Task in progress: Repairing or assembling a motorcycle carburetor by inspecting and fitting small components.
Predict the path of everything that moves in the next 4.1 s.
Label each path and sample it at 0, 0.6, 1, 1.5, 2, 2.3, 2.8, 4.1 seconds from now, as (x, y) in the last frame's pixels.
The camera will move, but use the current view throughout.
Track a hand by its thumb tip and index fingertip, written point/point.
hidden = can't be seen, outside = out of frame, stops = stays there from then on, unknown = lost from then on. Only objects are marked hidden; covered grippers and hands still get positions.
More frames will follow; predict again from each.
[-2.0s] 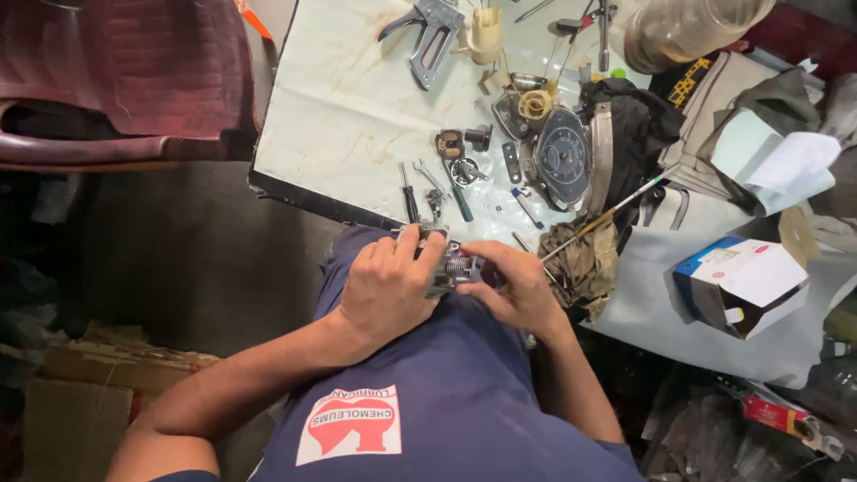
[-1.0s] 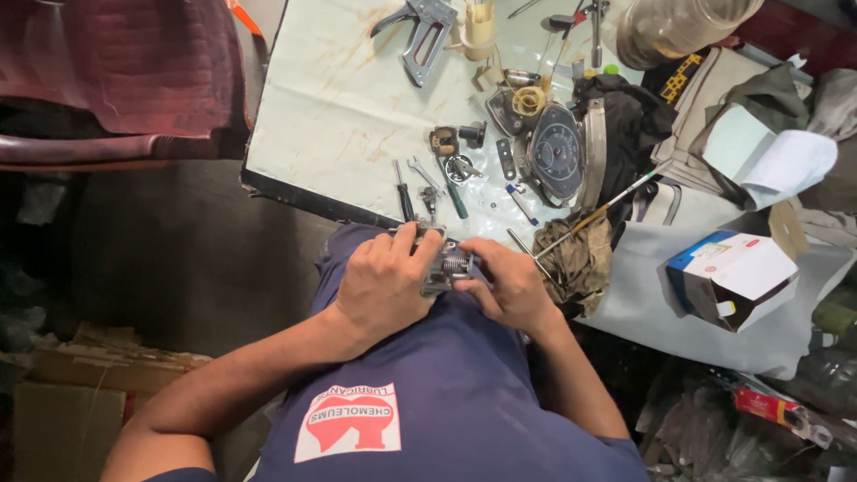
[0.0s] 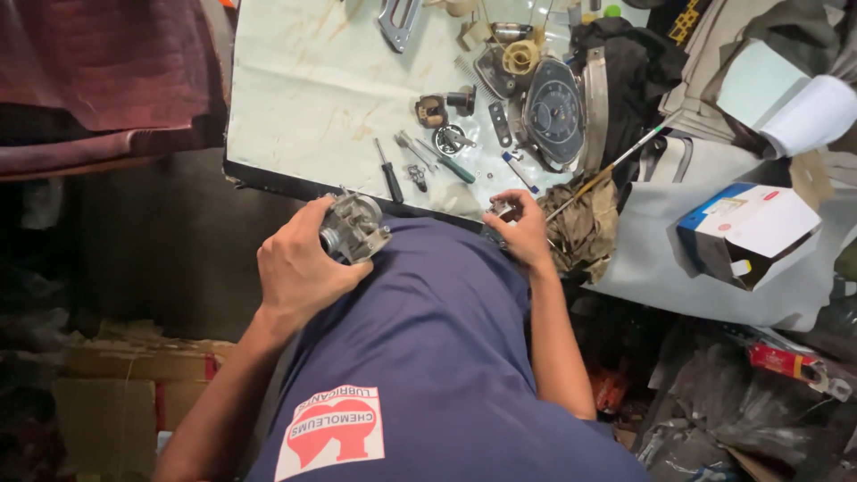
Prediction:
silver carburetor body: (354, 228) (361, 226) (370, 220) (385, 229) (387, 211) (402, 215) (420, 221) (438, 289)
small round metal cover with spring: (502, 209) (497, 197) (508, 206) (515, 241) stops
tiny round metal fitting: hidden hidden hidden (436, 167) (491, 181) (493, 176) (511, 214) (511, 214)
left hand: (367, 253)/(333, 199) (369, 255)/(342, 197) (379, 250)/(352, 191) (392, 256)/(371, 199) (387, 243)/(374, 181) (397, 251)/(390, 182) (413, 257)/(417, 188) (438, 318)/(438, 249)
right hand: (485, 216)/(497, 199) (500, 196)/(498, 190) (500, 202)/(507, 201) (437, 180)/(444, 160) (488, 182)/(494, 182) (495, 179)/(498, 181) (518, 208)/(513, 216) (491, 278)/(486, 272)

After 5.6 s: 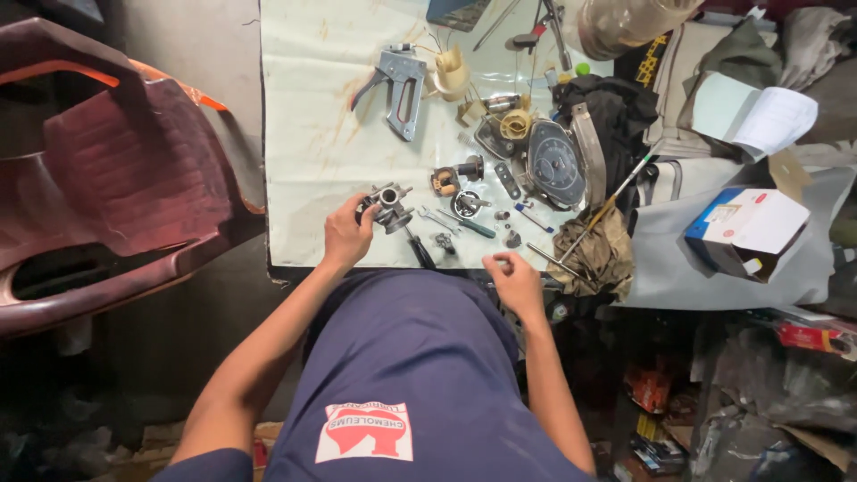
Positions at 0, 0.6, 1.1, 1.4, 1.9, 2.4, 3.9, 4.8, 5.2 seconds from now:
silver carburetor body: (388, 209) (396, 183) (403, 183) (403, 183) (403, 183) (402, 182) (451, 239) (468, 273) (479, 264)
left hand: (376, 207)/(369, 198) (384, 217)/(385, 203) (386, 217)/(378, 196) (381, 223)/(365, 200) (394, 215)/(369, 180) (406, 209)/(389, 159) (439, 269)/(431, 197) (467, 320)/(451, 215) (445, 261)/(459, 227)
right hand: (487, 258)/(496, 258) (482, 256)/(487, 256) (477, 241)/(483, 234) (480, 222)/(484, 212) (470, 220)/(475, 209) (467, 225)/(471, 215) (466, 255)/(477, 247) (498, 329)/(524, 273) (480, 316)/(498, 237)

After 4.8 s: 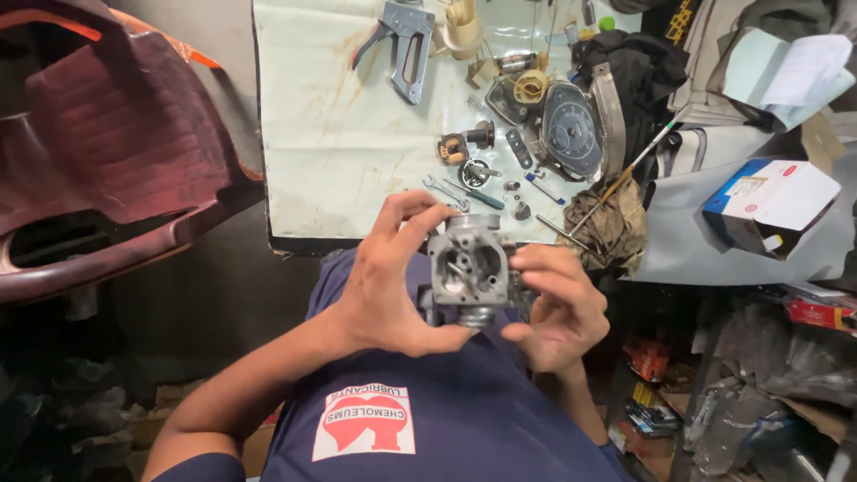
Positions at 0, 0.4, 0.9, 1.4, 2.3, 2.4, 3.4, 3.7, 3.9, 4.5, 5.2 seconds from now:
silver carburetor body: (469, 270) (481, 258) (456, 238) (449, 240) (446, 254) (447, 256) (462, 249) (471, 253) (468, 251) (446, 271) (448, 266)
left hand: (467, 319)/(450, 208) (444, 256)/(460, 218) (405, 209)/(436, 229) (400, 207)/(437, 226) (409, 217)/(447, 236) (407, 218)/(432, 243) (395, 224)/(424, 223) (436, 273)/(419, 230) (439, 286)/(414, 259) (479, 353)/(434, 324) (481, 338)/(450, 316)
right hand: (501, 330)/(529, 270) (481, 314)/(502, 230) (443, 284)/(494, 209) (429, 296)/(488, 213) (430, 313)/(501, 233) (432, 314)/(503, 235) (454, 295)/(506, 221) (467, 287)/(509, 226) (475, 291)/(513, 218) (437, 289)/(453, 225) (431, 279)/(451, 215)

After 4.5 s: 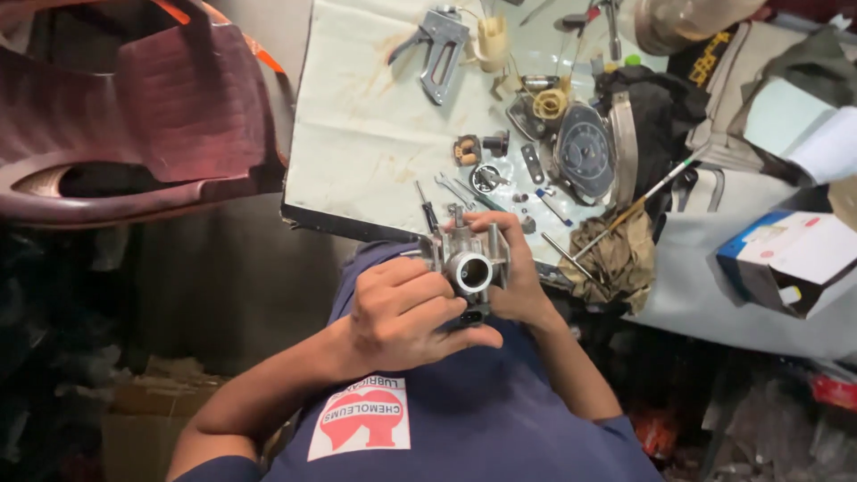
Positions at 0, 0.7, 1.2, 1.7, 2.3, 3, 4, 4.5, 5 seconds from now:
silver carburetor body: (467, 262) (467, 260) (466, 265) (463, 290) (480, 290) (481, 293) (435, 290) (442, 306) (477, 315)
left hand: (493, 340)/(454, 306) (495, 328)/(470, 300) (489, 335)/(466, 310) (451, 333)/(413, 222) (478, 349)/(453, 236) (472, 363)/(455, 220) (452, 360)/(436, 244) (453, 378)/(446, 266) (472, 382)/(488, 272)
right hand: (452, 285)/(476, 226) (449, 273)/(477, 214) (447, 277)/(479, 220) (455, 295)/(487, 252) (477, 255)/(512, 243) (483, 282)/(514, 232) (501, 295)/(500, 296) (538, 320)/(524, 324) (487, 359)/(482, 363)

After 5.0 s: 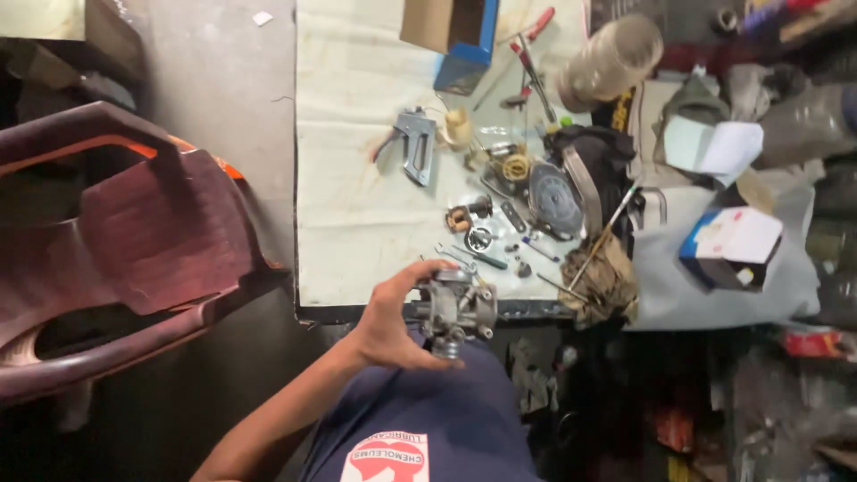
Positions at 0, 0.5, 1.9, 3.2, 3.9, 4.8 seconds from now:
silver carburetor body: (457, 309) (438, 241) (375, 142) stops
left hand: (455, 359)/(448, 265) (446, 274)/(431, 200) (335, 129)/(279, 111) (366, 112)/(289, 106) (365, 119)/(292, 120) (355, 119)/(280, 115)
right hand: (491, 363)/(488, 368) (498, 293)/(503, 293) (504, 176)/(527, 184) (507, 176)/(507, 192) (508, 164)/(504, 177) (505, 161)/(506, 176)

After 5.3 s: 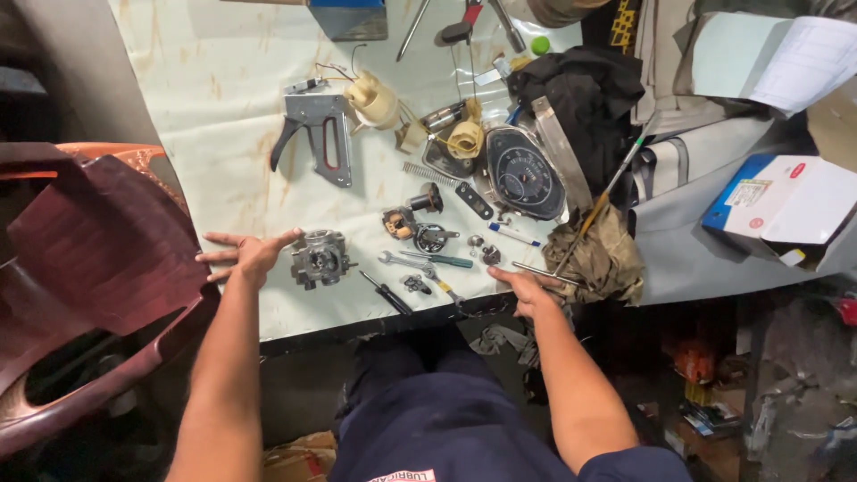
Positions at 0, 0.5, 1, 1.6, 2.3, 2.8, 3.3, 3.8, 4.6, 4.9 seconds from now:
silver carburetor body: (320, 258) (320, 258) (280, 298) (248, 214) (185, 241) stops
small dark metal lever assembly: (416, 284) (416, 284) (416, 284) (391, 265) (391, 254) (370, 299) (372, 297) (362, 287) (298, 264) (303, 291)
left hand: (300, 231)/(201, 236) (291, 253)/(213, 247) (297, 316)/(264, 283) (298, 229)/(288, 218) (288, 239)/(272, 226) (301, 338)/(312, 322) (294, 337)/(304, 321) (291, 314)/(300, 309) (231, 297)/(249, 293) (254, 333)/(264, 318)
right hand: (491, 270)/(501, 273) (497, 279)/(555, 300) (442, 361)/(464, 350) (362, 288)/(377, 266) (353, 274)/(364, 263) (343, 320)/(336, 317) (329, 332)/(329, 346) (311, 331)/(315, 315) (331, 323)/(345, 312) (324, 317)/(337, 312)

